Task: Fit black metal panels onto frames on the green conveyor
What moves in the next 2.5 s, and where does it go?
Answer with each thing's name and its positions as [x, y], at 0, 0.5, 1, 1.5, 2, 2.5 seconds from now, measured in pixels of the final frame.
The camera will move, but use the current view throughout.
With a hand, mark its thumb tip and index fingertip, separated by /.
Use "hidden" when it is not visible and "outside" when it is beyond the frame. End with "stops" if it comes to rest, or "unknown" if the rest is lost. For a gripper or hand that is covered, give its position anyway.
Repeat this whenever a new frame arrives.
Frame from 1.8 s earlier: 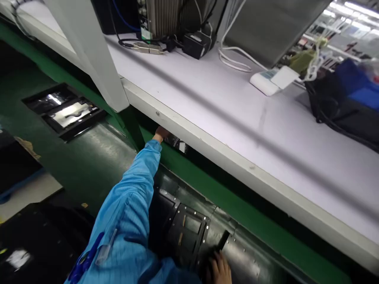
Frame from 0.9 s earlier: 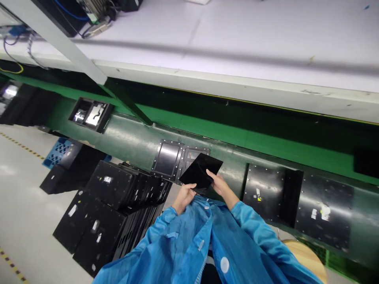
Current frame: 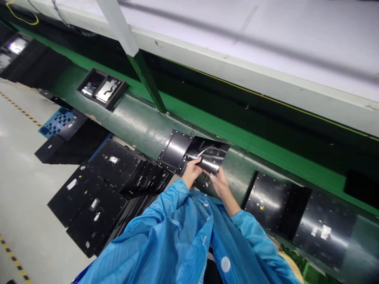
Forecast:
glossy black panel: [207, 154] [200, 164] [201, 163] [209, 171] stops
black slotted frame: [203, 180] [203, 180] [203, 180] [216, 172] [217, 168] [218, 170]
left hand: [203, 158]/[205, 156] [199, 163]/[197, 162] [195, 167]/[189, 160] [194, 182]/[192, 175] [194, 182]/[191, 177] [209, 153]/[209, 147]
right hand: [212, 175]/[212, 162] [207, 174]/[209, 175] [212, 174]/[212, 175] [211, 193]/[218, 191] [211, 192]/[217, 189] [225, 160]/[230, 157]

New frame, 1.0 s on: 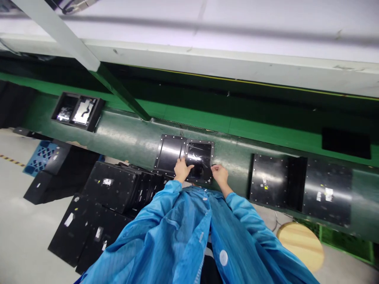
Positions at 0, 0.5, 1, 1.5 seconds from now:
glossy black panel: [198, 160] [208, 166] stops
black slotted frame: [198, 163] [209, 167] stops
left hand: [193, 166]/[186, 160] [196, 181]/[193, 174] [196, 180]/[192, 177] [203, 148]/[202, 142]
right hand: [211, 168]/[212, 169] [215, 187]/[221, 183] [215, 186]/[221, 181] [221, 151]/[225, 147]

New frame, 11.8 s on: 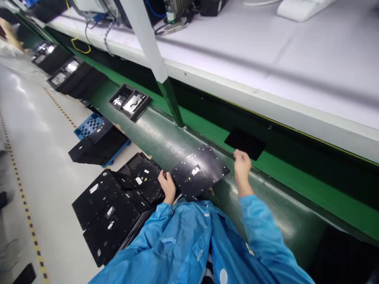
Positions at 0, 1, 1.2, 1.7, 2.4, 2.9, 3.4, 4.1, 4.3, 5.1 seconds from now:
stack of black metal fixtures: [198, 171] [205, 180] stops
black slotted frame: hidden [252, 204] [252, 200] [246, 195] [255, 209] [253, 208] [252, 210] [260, 216] stops
black metal cover plate: hidden [247, 201] [248, 198] [240, 193] [198, 170] stops
glossy black panel: [245, 143] [245, 143] [245, 143] [245, 143] [245, 143] [245, 143] [235, 131] [284, 226] [287, 239] [257, 214]
left hand: [172, 170]/[168, 164] [251, 216]/[252, 205] [247, 207]/[247, 204] [239, 199]/[234, 200] [184, 158]/[185, 162] [214, 133]/[205, 126] [223, 126]/[216, 125] [255, 195]/[255, 190] [259, 192]/[260, 196] [246, 218]/[236, 213]
right hand: [235, 149]/[233, 153] [249, 205]/[249, 204] [250, 204]/[252, 196] [245, 193]/[248, 196] [281, 211]/[277, 209] [274, 224]/[273, 223] [262, 247]/[258, 245] [327, 237]/[302, 222] [308, 246]/[292, 232] [264, 226]/[261, 226]

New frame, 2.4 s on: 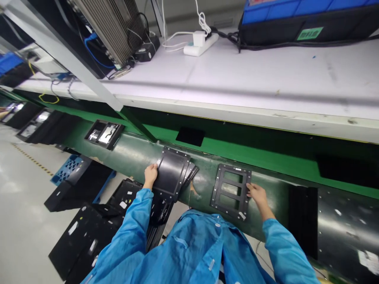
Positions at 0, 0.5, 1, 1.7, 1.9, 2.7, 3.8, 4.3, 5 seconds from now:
glossy black panel: [190, 136] [190, 136] [187, 130] [234, 189] [241, 199] [231, 194] stops
left hand: [156, 165]/[158, 169] [179, 138]/[172, 135] [183, 130]/[178, 131] [208, 173]/[209, 170] [215, 171]/[219, 175] [224, 202]/[217, 201] [216, 197]/[214, 190] [219, 194]/[216, 189] [219, 194]/[218, 191]
right hand: [247, 184]/[246, 184] [246, 198]/[247, 198] [242, 222]/[240, 222] [268, 187]/[254, 184] [257, 199]/[248, 195] [239, 202]/[239, 204] [242, 210]/[241, 207] [242, 206]/[241, 201] [240, 201]/[240, 198]

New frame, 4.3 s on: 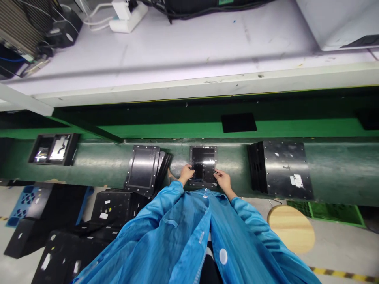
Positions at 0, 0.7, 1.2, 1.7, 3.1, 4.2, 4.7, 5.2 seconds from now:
black metal cover plate: [143, 168] [143, 168] [143, 168] [143, 168] [143, 168] [154, 163] [187, 165] [204, 168]
left hand: [195, 170]/[193, 167] [195, 170]/[194, 168] [194, 183]/[188, 181] [194, 182]/[189, 182] [196, 150]/[193, 148] [158, 173]/[143, 169] [174, 158]/[184, 161] [196, 160]/[192, 161]
right hand: [215, 173]/[214, 170] [213, 170]/[214, 167] [212, 185]/[217, 182] [212, 183]/[217, 184] [211, 149]/[214, 149] [159, 172]/[162, 173] unknown

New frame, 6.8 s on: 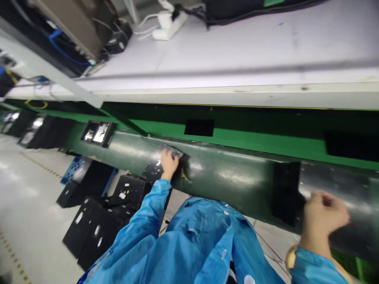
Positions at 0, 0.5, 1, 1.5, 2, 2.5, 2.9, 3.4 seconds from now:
black slotted frame: hidden [182, 172] [209, 172] [207, 166] [209, 173] [219, 176] [220, 175] [215, 174]
black metal cover plate: [162, 166] [180, 169] [207, 172] [203, 167] [188, 168] [159, 162] stops
glossy black panel: [199, 127] [199, 127] [199, 127] [199, 127] [199, 127] [199, 127] [199, 127] [161, 110]
left hand: [179, 159]/[176, 154] [178, 161]/[170, 158] [204, 167]/[211, 169] [198, 171]/[200, 170] [174, 165]/[175, 168] [148, 155]/[149, 161] [160, 131]/[157, 131] [168, 126]/[165, 125]
right hand: [306, 191]/[307, 186] [185, 166]/[188, 167] [203, 168]/[208, 166] [199, 165]/[205, 166] [208, 167]/[209, 164] [231, 164]/[230, 165] [230, 166]/[232, 168] [226, 179]/[231, 177]

